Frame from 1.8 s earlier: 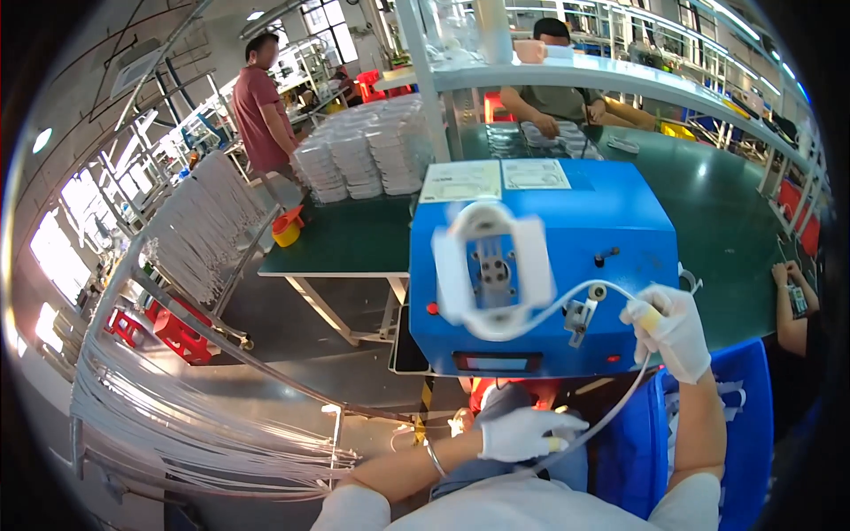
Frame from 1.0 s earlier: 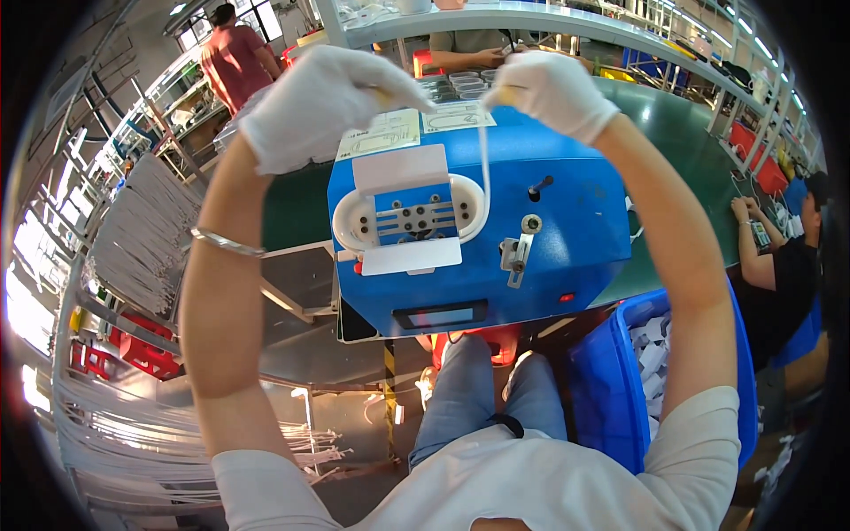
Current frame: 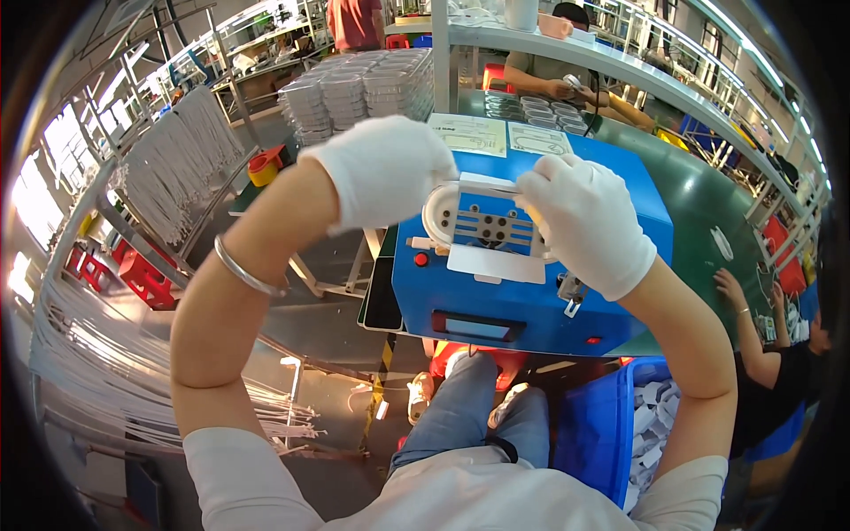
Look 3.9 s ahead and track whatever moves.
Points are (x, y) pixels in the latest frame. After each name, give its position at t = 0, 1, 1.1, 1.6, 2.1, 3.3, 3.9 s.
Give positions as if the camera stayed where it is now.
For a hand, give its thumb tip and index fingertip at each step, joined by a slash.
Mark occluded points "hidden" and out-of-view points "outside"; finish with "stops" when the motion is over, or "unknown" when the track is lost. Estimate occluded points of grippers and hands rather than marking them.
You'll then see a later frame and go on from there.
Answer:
white cable: (433, 212) (494, 189) (494, 189) (483, 198) (476, 186) (678, 309) (678, 309)
white cardboard cable holder: (491, 228) (499, 233) (499, 234) (498, 238) (498, 229) (676, 290) (676, 290)
left hand: (431, 186)/(432, 183) (473, 197)/(485, 164) (473, 194)/(482, 164) (477, 191)/(473, 175) (402, 252)/(425, 236) (458, 434)/(459, 409) (604, 397)/(598, 387)
right hand: (532, 208)/(531, 195) (523, 192)/(514, 184) (526, 191)/(516, 184) (489, 191)/(509, 195) (520, 219)/(510, 190) (641, 415)/(644, 415) (701, 394)/(700, 394)

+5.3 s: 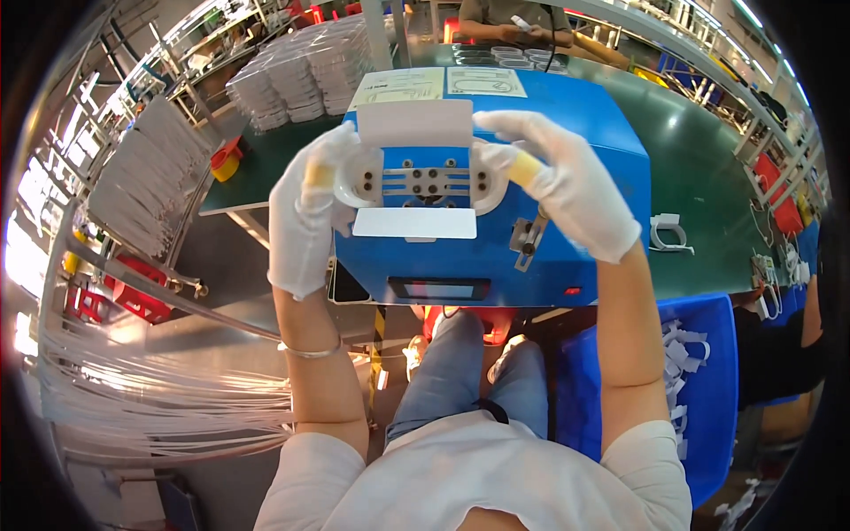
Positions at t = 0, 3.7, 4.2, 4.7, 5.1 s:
white cardboard cable holder: (417, 173) (441, 178) stops
white cable: hidden hidden (232, 375) (202, 385) (316, 378)
left hand: (319, 151)/(349, 141) (126, 371)/(134, 374) (266, 376)/(275, 361) unknown

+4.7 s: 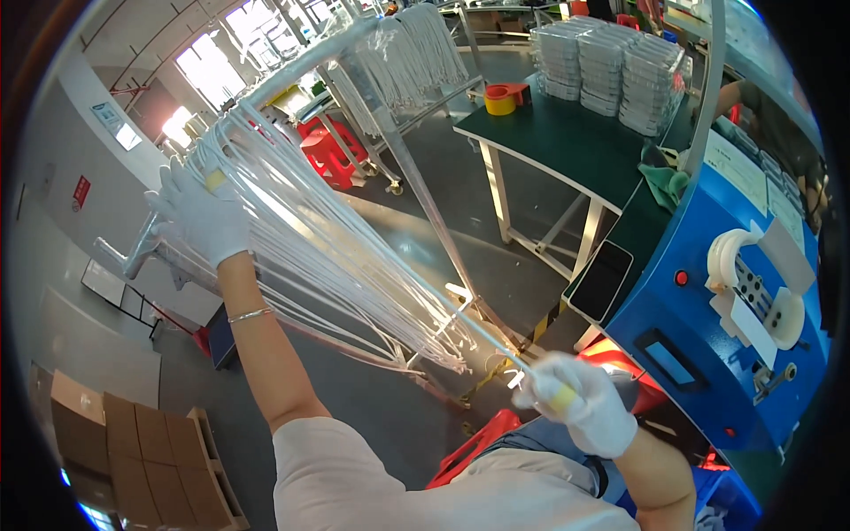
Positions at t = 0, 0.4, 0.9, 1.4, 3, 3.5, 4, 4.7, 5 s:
white cable: (445, 303) (507, 350) (588, 341) (582, 445) (686, 500) (671, 517) (695, 445) (774, 422) (774, 425)
left hand: (201, 172)/(171, 162) (290, 204)/(253, 193) (399, 193)/(424, 241) (396, 277)/(389, 255) (618, 449)/(607, 442) (555, 430)/(553, 401) (685, 387)/(670, 385) (710, 252)/(707, 250) (710, 257)/(703, 255)
right hand: (536, 382)/(524, 387) (628, 472)/(616, 482) (626, 408)/(630, 378) (374, 280)/(353, 263) unknown

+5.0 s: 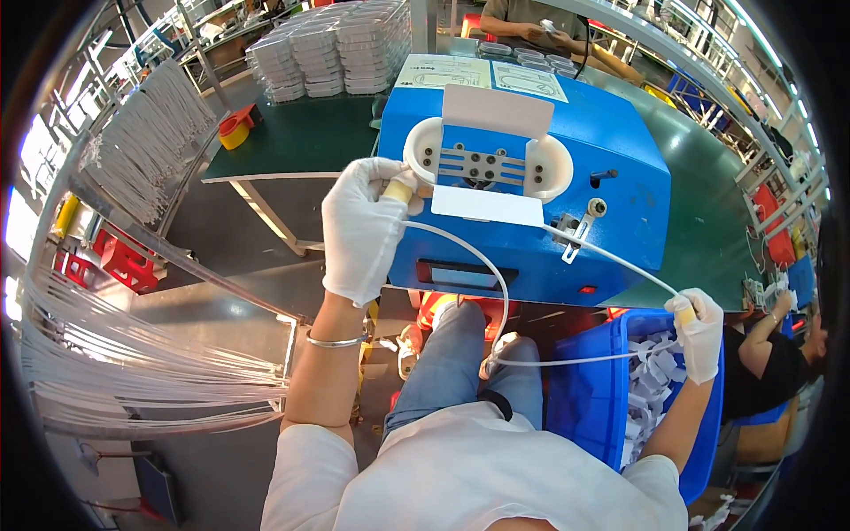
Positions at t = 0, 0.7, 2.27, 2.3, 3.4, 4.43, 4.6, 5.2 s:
white cable: (624, 263) (698, 293) (611, 224) (611, 223) (552, 157) (558, 146) (489, 121) (481, 116)
left hand: (414, 172)/(409, 174) (379, 260)/(379, 238) (485, 385)/(489, 374) (485, 387)/(490, 377) (501, 97)/(531, 98) (457, 124)/(467, 108) (457, 111)/(470, 79) (456, 127)/(470, 103)
right hand: (681, 297)/(676, 308) (686, 187)/(685, 197) (653, 248)/(646, 264) (657, 249)/(647, 263) (528, 64)/(522, 47) (516, 76)/(496, 92) (506, 107)/(497, 111) (518, 133)/(514, 120)

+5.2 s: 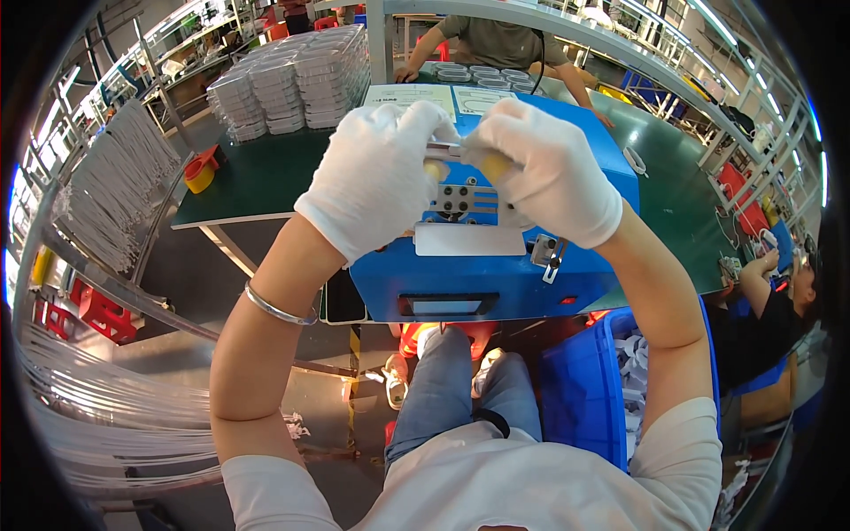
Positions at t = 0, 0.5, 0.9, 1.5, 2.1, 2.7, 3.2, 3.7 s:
white cardboard cable holder: (467, 203) (467, 207) (464, 200) (457, 185) (634, 245) stops
white cable: (449, 150) (441, 154) (438, 152) (479, 78) (638, 264) stops
white cardboard cable holder: hidden hidden hidden hidden hidden (648, 337) (611, 286) (447, 193)
left hand: (425, 162)/(437, 137) (426, 160)/(421, 130) (376, 219)/(373, 182) (497, 364)/(445, 216) (489, 385)/(486, 335) (541, 364)/(533, 336) (563, 270)/(586, 230) (373, 191)/(384, 149)
right hand: (487, 162)/(482, 151) (454, 152)/(470, 162) (484, 168)/(465, 157) (553, 143)/(530, 123) (649, 316)/(647, 313) (661, 334)/(659, 329) (665, 270)/(679, 203) (540, 182)/(528, 155)

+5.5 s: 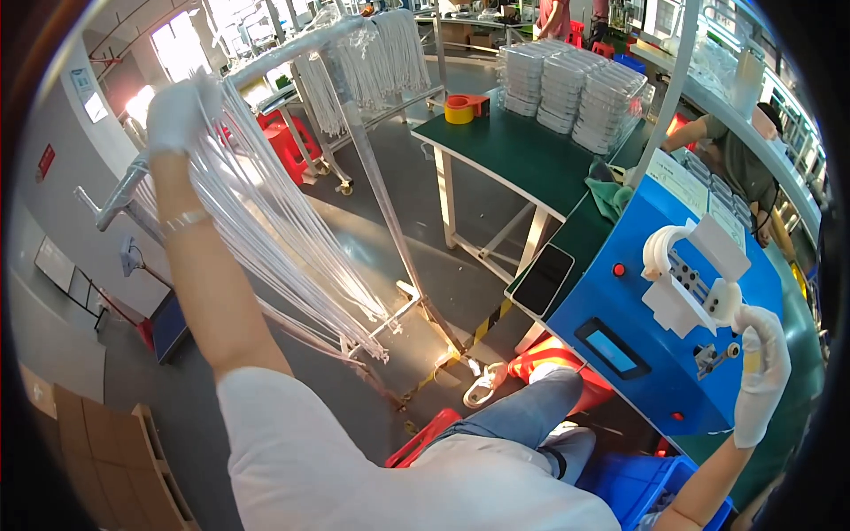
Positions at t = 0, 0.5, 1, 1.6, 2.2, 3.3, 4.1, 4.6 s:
white cable: (272, 199) (456, 236) (621, 429) (676, 369) (719, 381) (750, 390) (722, 359) (732, 350)
left hand: (187, 92)/(187, 90) (604, 471)/(604, 469) (406, 287)/(400, 302) (619, 268)/(620, 276) (645, 254)/(635, 246) (603, 442)/(606, 443) (557, 443)/(563, 438) (598, 463)/(614, 456)
right hand: (744, 325)/(739, 314) (650, 341)/(568, 266) (731, 477)/(729, 448) (703, 436)/(694, 436) (731, 418)/(725, 421) (752, 413)/(745, 425) (740, 386)/(726, 405) (741, 382)/(729, 397)

